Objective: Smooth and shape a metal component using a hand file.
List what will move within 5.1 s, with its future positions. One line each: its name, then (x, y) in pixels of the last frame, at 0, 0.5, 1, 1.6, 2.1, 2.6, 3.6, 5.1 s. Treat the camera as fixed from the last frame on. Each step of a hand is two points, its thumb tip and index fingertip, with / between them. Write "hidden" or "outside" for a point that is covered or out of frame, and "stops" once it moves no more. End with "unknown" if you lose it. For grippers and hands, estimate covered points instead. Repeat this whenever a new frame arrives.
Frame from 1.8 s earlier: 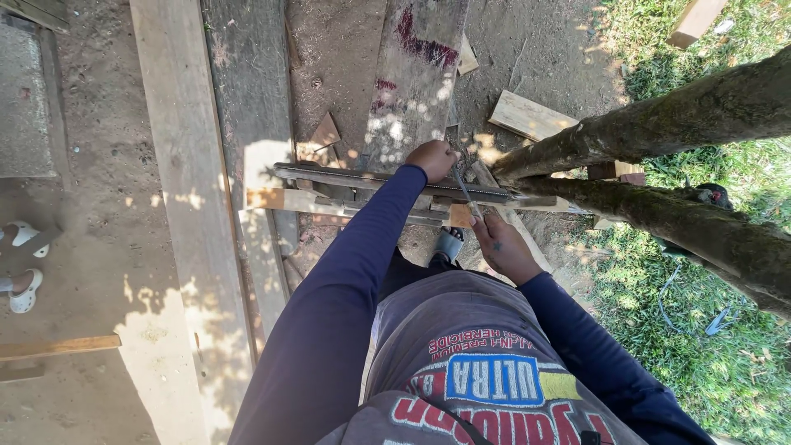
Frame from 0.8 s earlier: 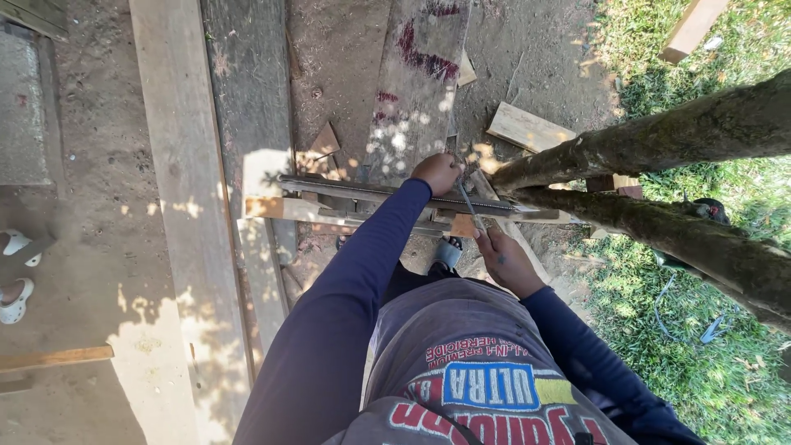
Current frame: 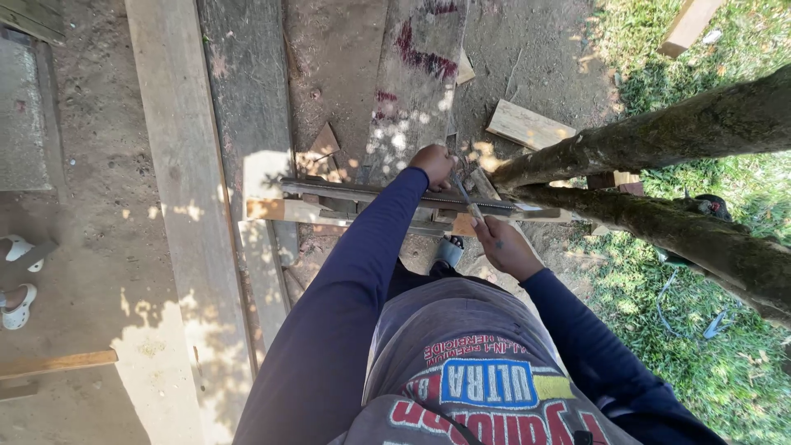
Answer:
metal hand file with wooden handle: (466, 198) (471, 204) (474, 217) (469, 206) (469, 206) (473, 218) (474, 205) (475, 212)
left hand: (456, 158)/(449, 167) (464, 164)/(450, 175) (471, 184)/(451, 190) (464, 166)/(451, 177) (464, 166)/(449, 178) (471, 183)/(453, 191) (465, 168)/(455, 176) (471, 184)/(459, 185)
right hand: (474, 220)/(487, 240) (479, 229)/(490, 247) (482, 247)/(495, 269) (478, 234)/(490, 249) (476, 232)/(490, 253) (481, 247)/(493, 267) (480, 229)/(488, 251) (486, 242)/(494, 261)

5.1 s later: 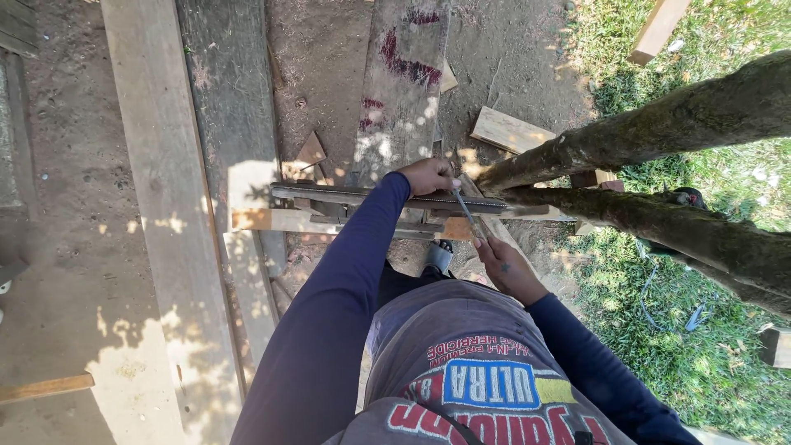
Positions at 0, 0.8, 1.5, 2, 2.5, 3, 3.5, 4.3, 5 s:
left hand: (461, 185)/(449, 187) (454, 167)/(450, 174) (455, 180)/(448, 183) (447, 169)/(446, 172) (450, 172)/(448, 175) (462, 185)/(455, 189) (441, 163)/(441, 166) (454, 174)/(449, 178) (456, 176)/(451, 181)
right hand: (478, 240)/(486, 259) (477, 227)/(488, 249) (478, 238)/(487, 260) (473, 222)/(489, 244) (476, 228)/(487, 251) (482, 246)/(492, 260) (467, 220)/(478, 236) (476, 229)/(482, 235) (473, 226)/(484, 241)

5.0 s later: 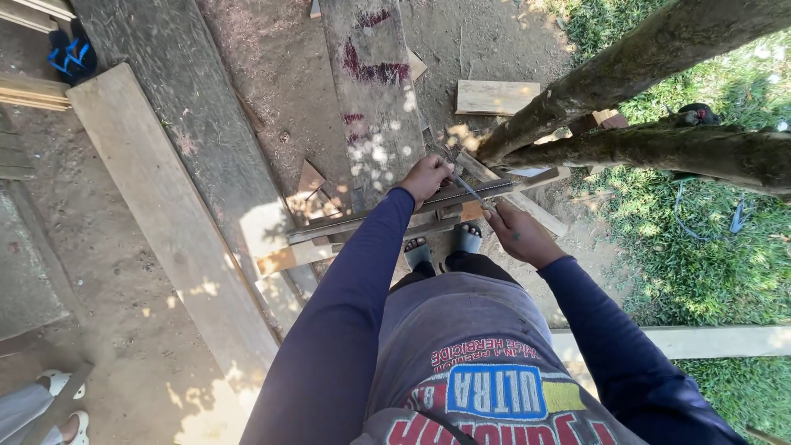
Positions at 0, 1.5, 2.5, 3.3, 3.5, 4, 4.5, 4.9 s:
right hand: (486, 212)/(501, 222) (485, 210)/(497, 224) (490, 206)/(499, 214) (501, 224)/(512, 229) (496, 221)/(502, 224) (494, 212)/(504, 218) (502, 220)/(513, 229) (499, 212)/(512, 220)

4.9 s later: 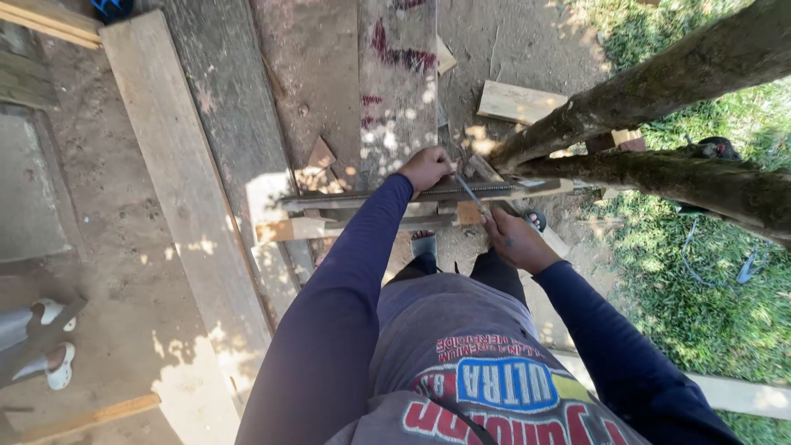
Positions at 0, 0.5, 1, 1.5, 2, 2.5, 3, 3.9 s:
metal hand file with wooden handle: (473, 197) (471, 196) (476, 202) (466, 187) (475, 195) (475, 212) (463, 195) (481, 211)
left hand: (454, 166)/(448, 169) (454, 163)/(449, 168) (464, 175)/(455, 178) (444, 155)/(443, 157) (458, 162)/(452, 168) (462, 188)/(451, 189) (441, 163)/(437, 165) (465, 187)/(454, 189)
right hand: (482, 218)/(495, 228) (481, 216)/(490, 228) (488, 227)/(496, 240) (474, 205)/(488, 215) (483, 216)/(496, 228) (489, 238)/(501, 250) (475, 215)/(488, 221) (503, 249)/(497, 221)

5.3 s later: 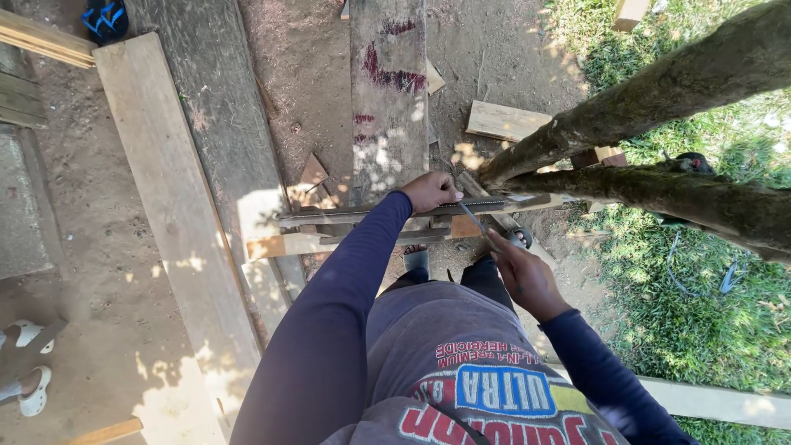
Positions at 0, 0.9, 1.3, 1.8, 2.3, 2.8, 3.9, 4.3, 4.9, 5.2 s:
left hand: (462, 197)/(450, 197) (459, 185)/(449, 187) (463, 188)/(451, 189) (456, 183)/(451, 187) (460, 176)/(453, 181) (467, 187)/(455, 192) stops
right hand: (494, 259)/(489, 230) (494, 249)/(490, 223) (501, 252)/(494, 223) (494, 247)/(487, 216) (499, 242)/(491, 215) (500, 252)/(495, 223) (495, 248)/(493, 222) (500, 252)/(497, 223) (492, 244)/(491, 219) (497, 249)/(495, 221)

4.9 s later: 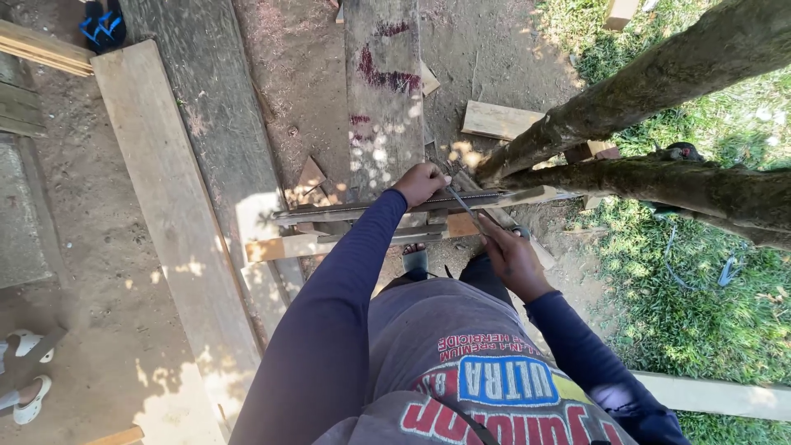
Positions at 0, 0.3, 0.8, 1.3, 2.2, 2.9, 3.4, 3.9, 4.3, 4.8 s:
left hand: (451, 179)/(440, 184) (455, 183)/(442, 188) (437, 168)/(434, 175) (444, 175)/(436, 181) (446, 172)/(440, 179) (463, 191)/(448, 194) (442, 172)/(436, 178) (450, 179)/(439, 185) (444, 169)/(438, 176) (445, 171)/(438, 178)
right hand: (483, 241)/(480, 216) (488, 245)/(484, 218) (475, 228)/(468, 201) (476, 237)/(473, 210) (481, 232)/(478, 205) (492, 258)/(490, 230) (478, 234)/(474, 208) (482, 243)/(479, 215) (481, 229)/(475, 202) (479, 230)/(475, 205)

